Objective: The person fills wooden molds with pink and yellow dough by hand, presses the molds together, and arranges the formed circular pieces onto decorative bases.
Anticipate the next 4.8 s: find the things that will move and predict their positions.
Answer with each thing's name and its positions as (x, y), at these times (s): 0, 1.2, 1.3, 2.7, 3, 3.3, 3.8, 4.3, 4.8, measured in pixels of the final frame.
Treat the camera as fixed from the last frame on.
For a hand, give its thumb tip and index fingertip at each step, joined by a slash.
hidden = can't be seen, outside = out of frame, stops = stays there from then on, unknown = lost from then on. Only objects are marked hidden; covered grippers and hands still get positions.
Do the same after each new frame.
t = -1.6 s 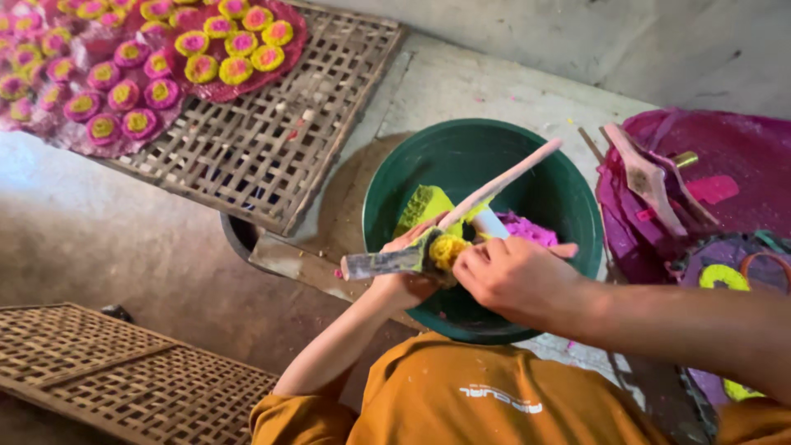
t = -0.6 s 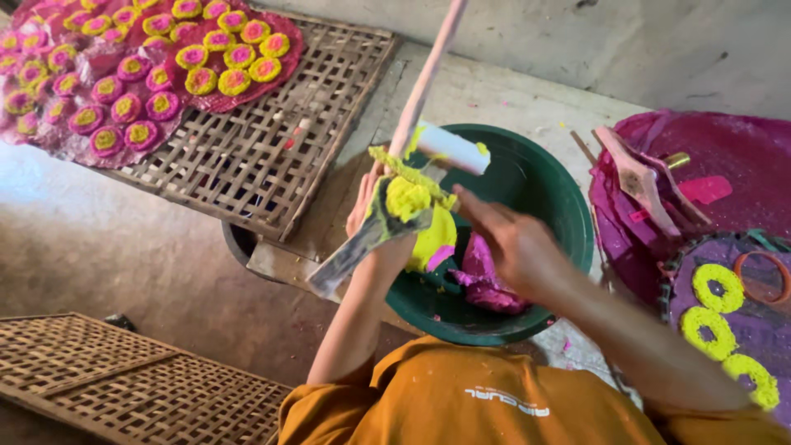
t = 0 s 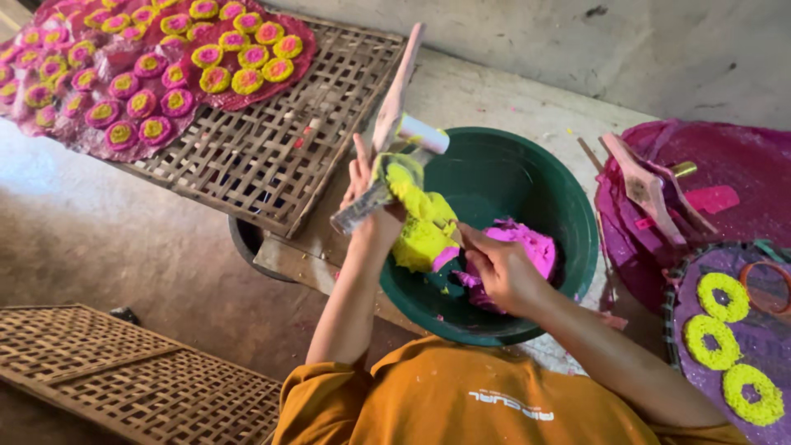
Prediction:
wooden dough press with brass tube: (393, 173) (661, 379) (684, 405) outside outside outside (731, 312) (740, 301) (749, 327)
wooden spatula with yellow dough: (460, 235) (445, 208) stops
round tray with purple mat: (744, 340) (744, 340) (744, 340) (723, 349) stops
left hand: (406, 183)/(388, 150) (625, 397)/(631, 363) (645, 411)/(645, 383) (629, 313)/(611, 277) (737, 253)/outside (728, 244)/(752, 233) (650, 205)/(666, 214) (664, 203)/(679, 213) (682, 230)/(714, 231)
right hand: (471, 253)/(461, 224) outside outside outside outside/(753, 418) outside/(790, 404) (789, 353)/(748, 395) (786, 339)/(767, 377) outside/(779, 420)

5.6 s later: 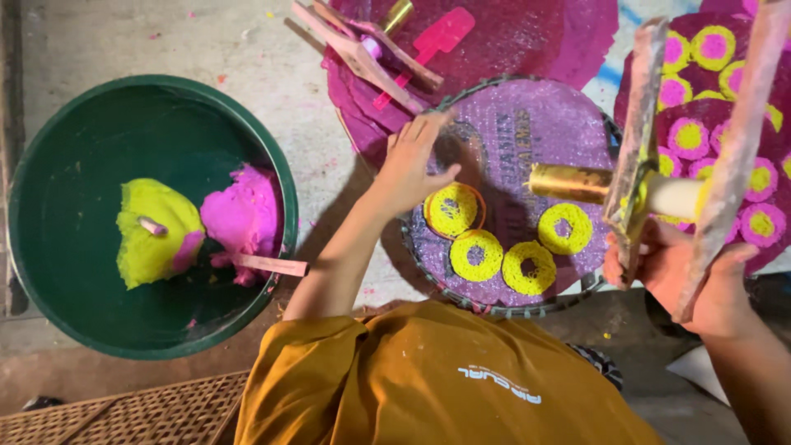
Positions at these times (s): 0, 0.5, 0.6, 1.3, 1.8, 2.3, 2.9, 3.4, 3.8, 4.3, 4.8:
wooden dough press with brass tube: (655, 195) (663, 190) (661, 188) (517, 144) (490, 135) (470, 131) (645, 131) (708, 176) (685, 199) (561, 168) (554, 172)
orange ring mold: (454, 210) (479, 181) (480, 154) (465, 161) (455, 166) (455, 166) (470, 154) (522, 183) (522, 202) stops
left hand: (458, 183)/(448, 120) (468, 161)/(462, 159) (465, 140)/(459, 134) (380, 42)/(423, 64) (375, 73)/(395, 86) (364, 54)/(384, 74) (485, 179)/(453, 110) (521, 212)/(520, 139) (517, 225)/(523, 189) (464, 93)/(478, 114) (458, 113)/(467, 131)
right hand: (763, 251)/(620, 228) (758, 248)/(620, 232) (755, 244)/(614, 230) (576, 151)/(564, 202) (532, 143)/(544, 184) (514, 145)/(522, 179) (718, 179)/(632, 189) (771, 237)/(671, 211) (747, 249)/(658, 245) (612, 175)/(612, 216) (599, 178)/(603, 194)

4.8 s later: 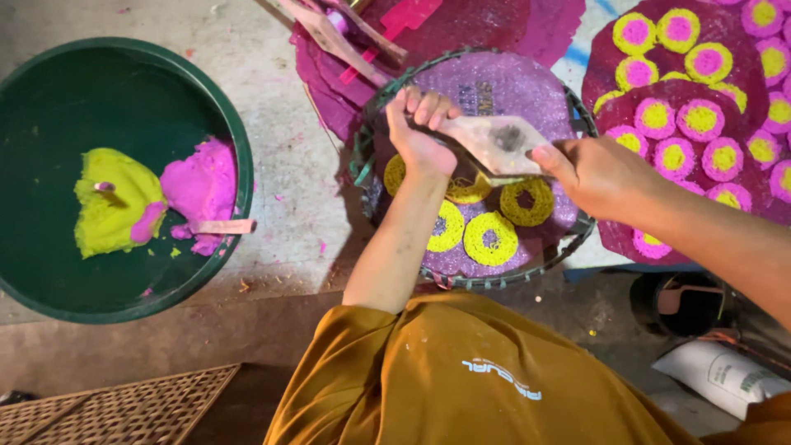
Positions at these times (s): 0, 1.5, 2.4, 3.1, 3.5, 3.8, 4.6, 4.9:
wooden dough press with brass tube: (494, 148) (726, 245) outside outside outside outside outside outside
wooden spatula with yellow dough: (105, 189) (105, 189) (105, 189) (105, 189) (87, 232) (102, 195) (91, 255) (37, 252)
orange ring mold: (465, 180) (477, 118) (505, 114) stops
left hand: (400, 91)/(411, 109) (513, 167)/(497, 60) (334, 417)/(360, 385) outside outside outside outside outside
right hand: (535, 151)/(547, 171) (722, 311)/(666, 276) outside (18, 228)/outside (111, 233)/(111, 220) (97, 201)/(104, 193) (101, 261)/(104, 256) (37, 247)/(43, 234)

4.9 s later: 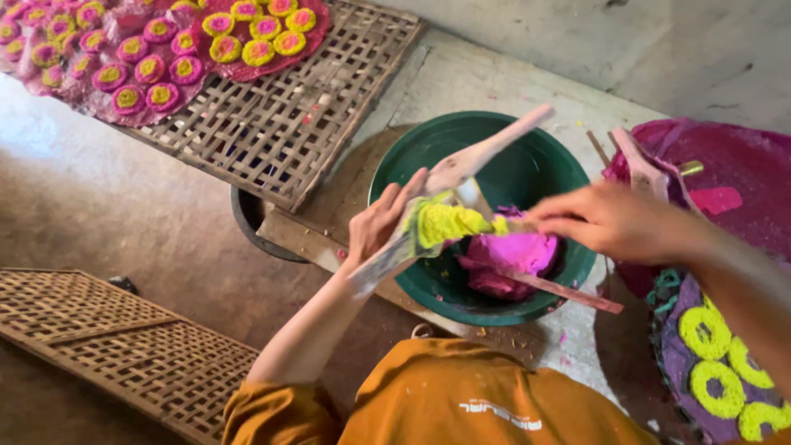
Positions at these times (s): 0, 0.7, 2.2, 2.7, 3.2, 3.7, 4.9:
wooden dough press with brass tube: (426, 210) (436, 217) (375, 162) (358, 158) (376, 160) (396, 164) outside
wooden spatula with yellow dough: (501, 225) (560, 241) (466, 192) (486, 166) (463, 143) (459, 236) (459, 236)
round tray with purple mat: (729, 358) (729, 358) (729, 358) (729, 358) (729, 358) (729, 358) outside
left hand: (437, 230)/(424, 173) (445, 244)/(445, 192) (404, 180)/(386, 135) (373, 189)/(367, 162) (380, 216)/(382, 184) (406, 221)/(412, 193) outside
right hand: (544, 231)/(519, 219) (489, 252)/(491, 239) (478, 230)/(466, 204) (506, 197)/(489, 163) (487, 161)/(473, 134) (462, 221)/(448, 218) outside

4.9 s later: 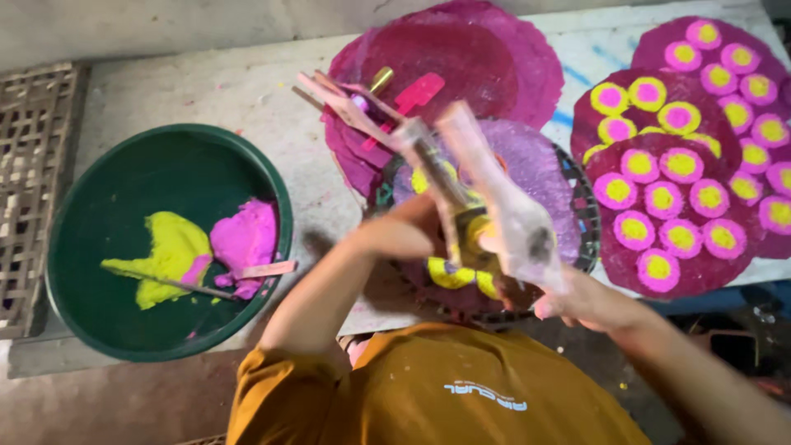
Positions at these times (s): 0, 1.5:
wooden dough press with brass tube: (494, 229) (540, 203)
round tray with purple mat: (488, 220) (465, 207)
left hand: (456, 249)/(472, 202) (402, 240)/(406, 214)
right hand: (536, 305)/(508, 247) (543, 265)/(523, 236)

